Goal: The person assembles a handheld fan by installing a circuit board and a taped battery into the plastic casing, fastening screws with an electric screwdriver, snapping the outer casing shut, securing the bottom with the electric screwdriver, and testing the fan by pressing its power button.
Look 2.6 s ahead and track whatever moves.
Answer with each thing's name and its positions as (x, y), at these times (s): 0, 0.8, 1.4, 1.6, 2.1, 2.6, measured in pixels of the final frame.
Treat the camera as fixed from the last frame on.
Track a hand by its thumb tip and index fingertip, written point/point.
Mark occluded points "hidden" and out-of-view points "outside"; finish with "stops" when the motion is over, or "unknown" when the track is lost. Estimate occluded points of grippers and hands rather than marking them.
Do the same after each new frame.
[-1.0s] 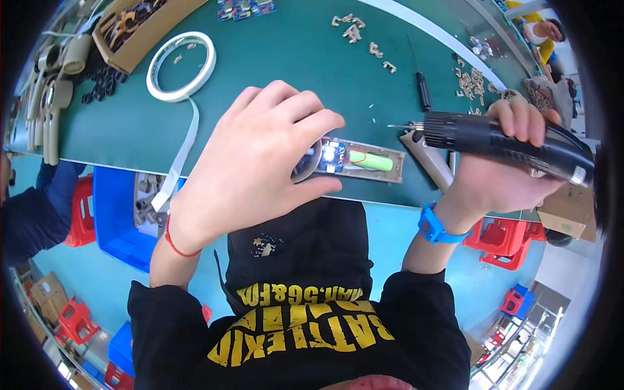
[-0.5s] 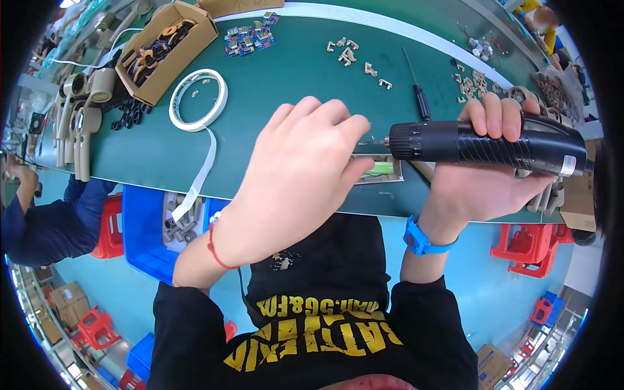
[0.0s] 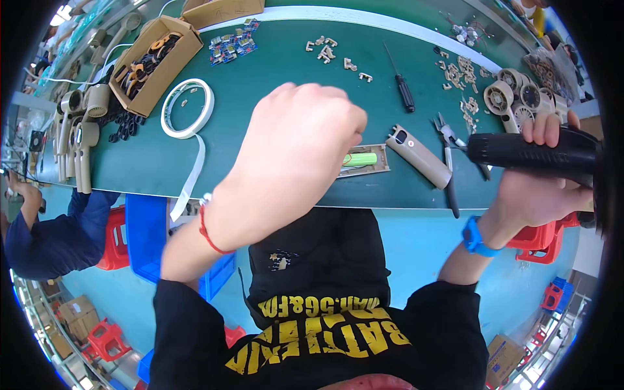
black electric screwdriver: (536, 154) (503, 125) stops
open handheld fan casing with circuit board and green battery: (345, 161) (325, 167) (337, 174) (339, 175) (334, 175) (324, 180)
left hand: (347, 131)/(344, 128) (303, 194)/(307, 145) (299, 188)/(317, 122) (298, 188)/(317, 122) (304, 193)/(326, 124) (310, 197)/(324, 157)
right hand: (591, 185)/(566, 111) (388, 185)/(383, 139) (345, 189)/(340, 158) (343, 188)/(340, 159) (341, 201)/(338, 156) (346, 197)/(340, 158)

